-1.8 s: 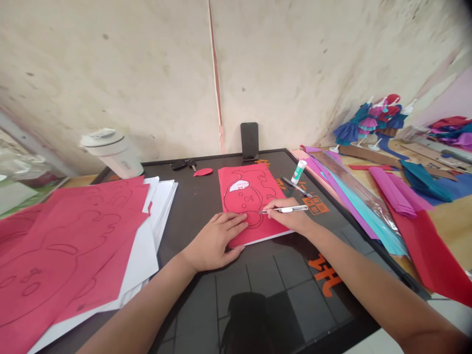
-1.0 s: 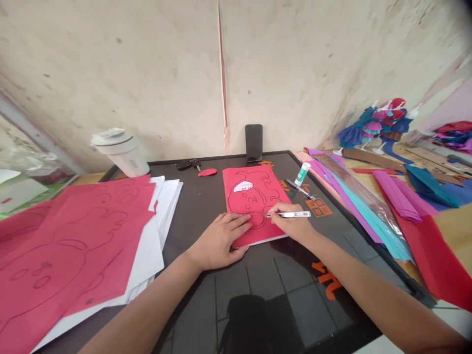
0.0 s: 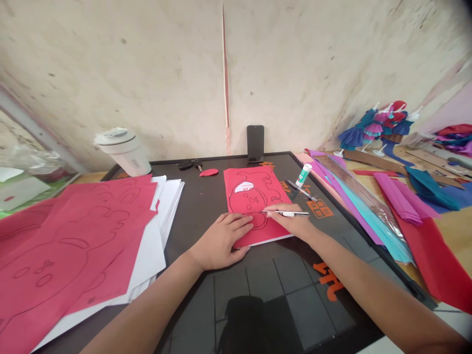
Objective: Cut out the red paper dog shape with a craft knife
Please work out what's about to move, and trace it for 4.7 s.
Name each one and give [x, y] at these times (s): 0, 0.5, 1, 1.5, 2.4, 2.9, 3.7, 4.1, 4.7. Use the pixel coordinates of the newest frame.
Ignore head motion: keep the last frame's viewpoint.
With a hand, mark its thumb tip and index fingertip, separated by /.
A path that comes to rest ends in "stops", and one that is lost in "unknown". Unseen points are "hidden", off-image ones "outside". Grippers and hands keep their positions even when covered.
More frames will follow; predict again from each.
white craft knife: [287, 213] [287, 213] [288, 221] [289, 221] [291, 227] [285, 208] [282, 209] [283, 209] [286, 210]
right hand: [268, 213]/[263, 212] [269, 214]/[263, 212] [271, 216]/[265, 219] [271, 215]/[264, 216] [274, 219]/[269, 222] [265, 211]/[261, 211] [264, 212]/[260, 212] [265, 212]/[260, 212] [268, 211]/[264, 213]

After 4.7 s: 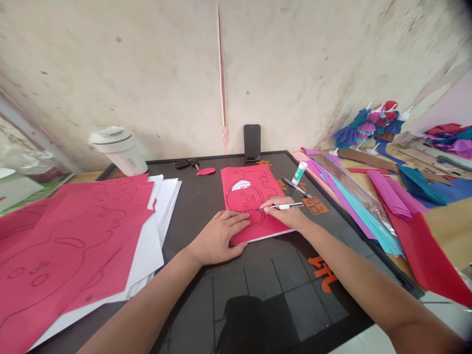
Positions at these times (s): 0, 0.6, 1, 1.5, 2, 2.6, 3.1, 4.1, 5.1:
white craft knife: [282, 206] [287, 209] [287, 208] [283, 213] [280, 216] [279, 210] [282, 207] [267, 201] [269, 201]
left hand: [244, 243]/[254, 223] [244, 243]/[253, 224] [244, 241]/[247, 229] [245, 245]/[244, 221] [248, 244]/[250, 226] stops
right hand: [265, 209]/[261, 210] [271, 210]/[267, 215] [267, 212]/[264, 213] [263, 219]/[259, 218] [261, 223]/[257, 220] [262, 213]/[257, 210] [263, 206]/[259, 205] [251, 212]/[247, 210] [252, 212]/[248, 210]

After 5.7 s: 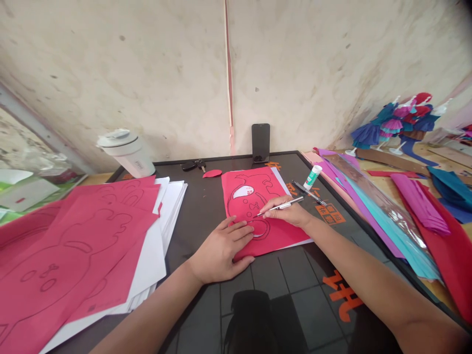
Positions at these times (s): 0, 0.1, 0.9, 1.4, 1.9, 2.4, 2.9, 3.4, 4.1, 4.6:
white craft knife: [280, 206] [280, 207] [280, 207] [283, 207] [285, 200] [282, 206] [271, 221] [274, 229] [277, 224] [285, 219]
left hand: [252, 257]/[256, 238] [252, 257]/[256, 238] [252, 257]/[257, 238] [252, 256]/[256, 237] [251, 256]/[258, 229] [239, 234]/[247, 229] [229, 227]/[234, 210] [241, 232]/[244, 213] [243, 233]/[244, 224] [245, 239]/[249, 231]
right hand: [262, 216]/[259, 215] [262, 219]/[259, 216] [263, 218]/[260, 217] [265, 218]/[263, 218] [268, 204]/[262, 202] [264, 218]/[258, 208] [257, 240]/[248, 224] [259, 224]/[254, 230] [265, 224]/[259, 221] [264, 215]/[260, 213]

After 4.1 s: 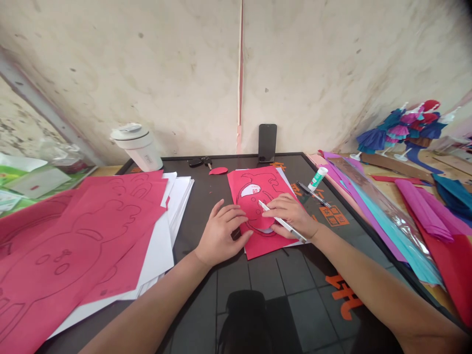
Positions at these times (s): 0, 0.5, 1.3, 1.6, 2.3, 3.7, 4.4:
white craft knife: [282, 222] [290, 218] [284, 210] [283, 211] [281, 216] [283, 225] [285, 226]
red paper sheet with dog outline: [264, 206] [270, 206] [270, 199] stops
left hand: [249, 229]/[250, 221] [251, 235]/[254, 228] [258, 247]/[262, 235] [258, 247]/[262, 235] [258, 247]/[260, 235] [256, 246]/[257, 231] [256, 246]/[257, 232]
right hand: [270, 222]/[264, 219] [270, 213]/[266, 211] [266, 211]/[266, 211] [267, 211]/[265, 213] [266, 214]/[263, 216] [268, 219]/[261, 221] [270, 220]/[263, 223]

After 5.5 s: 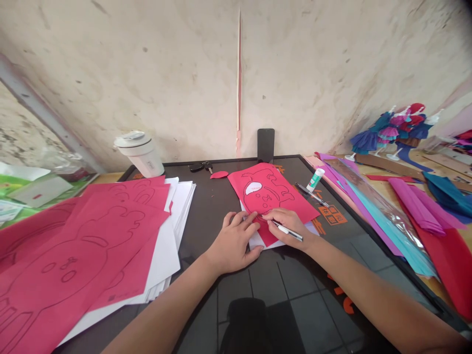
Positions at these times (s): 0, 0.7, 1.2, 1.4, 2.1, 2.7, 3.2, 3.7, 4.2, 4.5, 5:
white craft knife: [283, 229] [286, 229] [284, 225] [283, 226] [285, 227] [290, 218] [285, 216] [286, 208] stops
right hand: [270, 222]/[261, 222] [272, 223]/[264, 225] [270, 219]/[263, 219] [269, 220]/[261, 220] [271, 222]/[262, 223] [276, 213]/[270, 210] [269, 216]/[264, 213] stops

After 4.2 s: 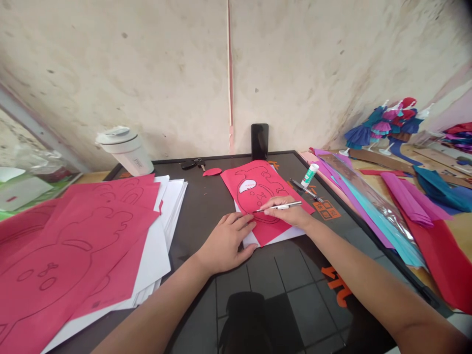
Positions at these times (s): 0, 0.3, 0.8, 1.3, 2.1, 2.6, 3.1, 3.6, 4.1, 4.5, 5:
white craft knife: [280, 206] [280, 207] [281, 206] [280, 207] [282, 206] [284, 204] [291, 197] [282, 207] [281, 203] [278, 206] [278, 206]
right hand: [264, 211]/[260, 211] [264, 212]/[260, 212] [266, 211]/[261, 211] [264, 212]/[260, 211] [266, 212]/[261, 211] [267, 208]/[265, 209] [273, 196]/[270, 193] [265, 212]/[260, 211] [265, 209]/[261, 207] [262, 212]/[258, 210] [262, 212]/[258, 210]

